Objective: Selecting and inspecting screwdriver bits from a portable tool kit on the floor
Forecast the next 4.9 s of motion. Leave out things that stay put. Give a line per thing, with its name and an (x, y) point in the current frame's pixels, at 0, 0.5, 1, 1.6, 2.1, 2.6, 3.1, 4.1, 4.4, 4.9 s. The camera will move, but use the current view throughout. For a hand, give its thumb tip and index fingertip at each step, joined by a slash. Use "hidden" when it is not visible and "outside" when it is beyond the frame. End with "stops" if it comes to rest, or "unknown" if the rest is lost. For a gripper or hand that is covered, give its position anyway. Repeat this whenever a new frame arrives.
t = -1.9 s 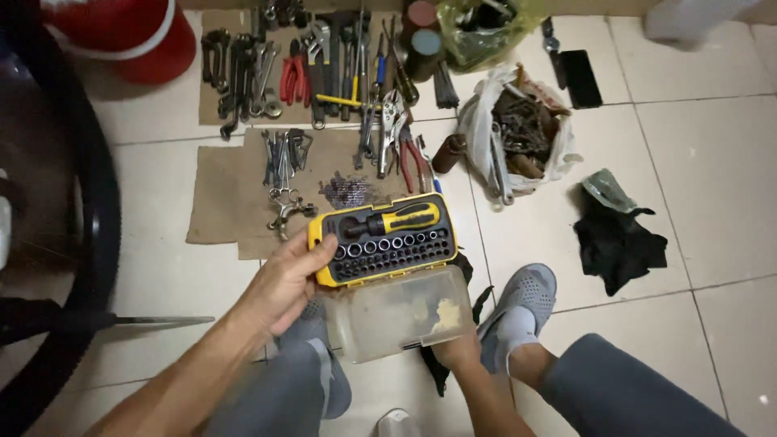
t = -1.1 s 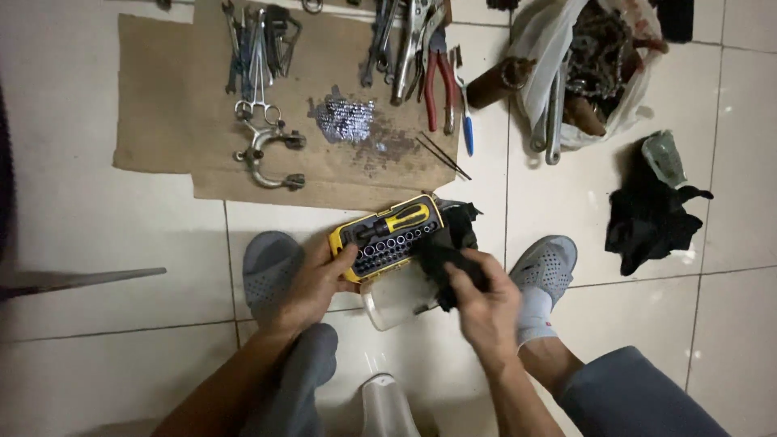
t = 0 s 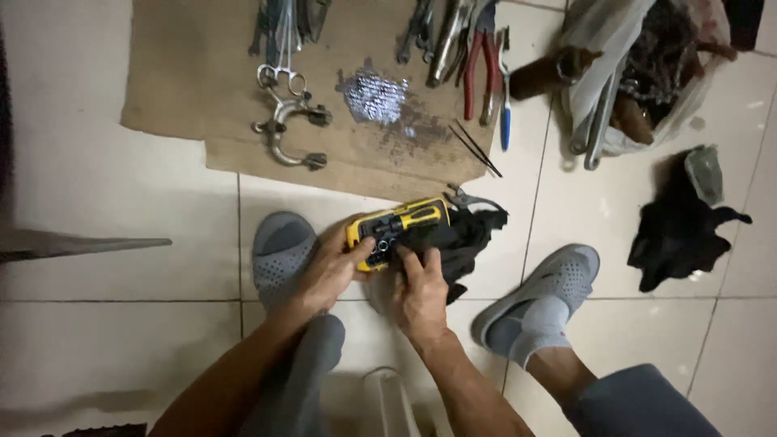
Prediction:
yellow screwdriver bit case with clear lid: (398, 235) (399, 241) (398, 243) (395, 242) (396, 243) (394, 243) (391, 246) stops
black cleaning rag: (456, 246) (465, 242) (458, 243) (449, 248) (448, 245) (448, 250) (447, 256) (456, 301) (457, 316) (485, 277)
left hand: (371, 235)/(368, 217) (373, 240)/(367, 219) (370, 236)/(365, 218) (366, 236)/(362, 219) (364, 234)/(365, 224) (359, 242)/(361, 229) (356, 237)/(357, 227) (447, 316)/(443, 277) (463, 303)/(464, 312) (367, 250)/(341, 217)
right hand: (399, 276)/(396, 251) (426, 261)/(429, 249) (410, 266)/(406, 245) (394, 266)/(395, 253) (408, 258)/(413, 245) (384, 269)/(381, 260) (386, 275)/(386, 261) (472, 306)/(471, 284) (479, 304)/(465, 294) (472, 283)/(485, 277)

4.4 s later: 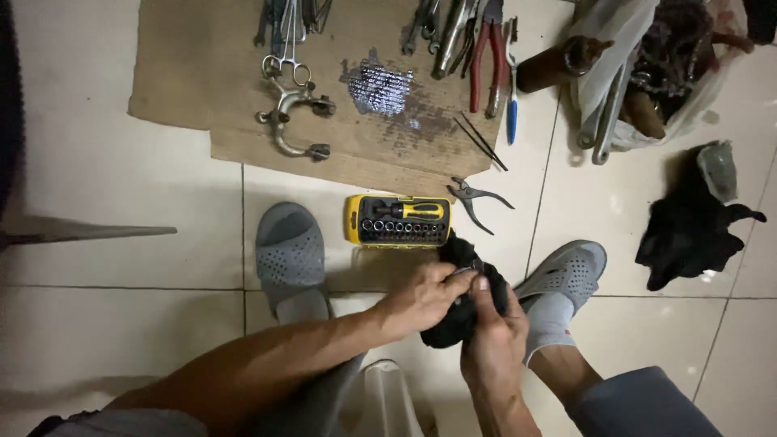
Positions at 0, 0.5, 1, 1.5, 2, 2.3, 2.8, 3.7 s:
yellow screwdriver bit case with clear lid: (398, 228) (397, 229) (391, 228) (392, 226) (399, 221) (399, 222) (399, 226) (381, 252)
black cleaning rag: (461, 295) (492, 255) (486, 242) (506, 243) stops
left hand: (468, 284)/(469, 293) (372, 228)/(346, 195) (373, 231)/(351, 194) (368, 218)/(352, 192) (353, 204)/(353, 194) (370, 201)/(362, 202) (373, 217)/(352, 207) (376, 257)/(375, 221)
right hand: (484, 285)/(471, 274) (478, 264)/(492, 258) (495, 256)/(512, 237) (420, 290)/(435, 252) (428, 262)/(442, 268) (435, 223)/(447, 216) (429, 215)/(441, 207) (417, 243)/(406, 235)

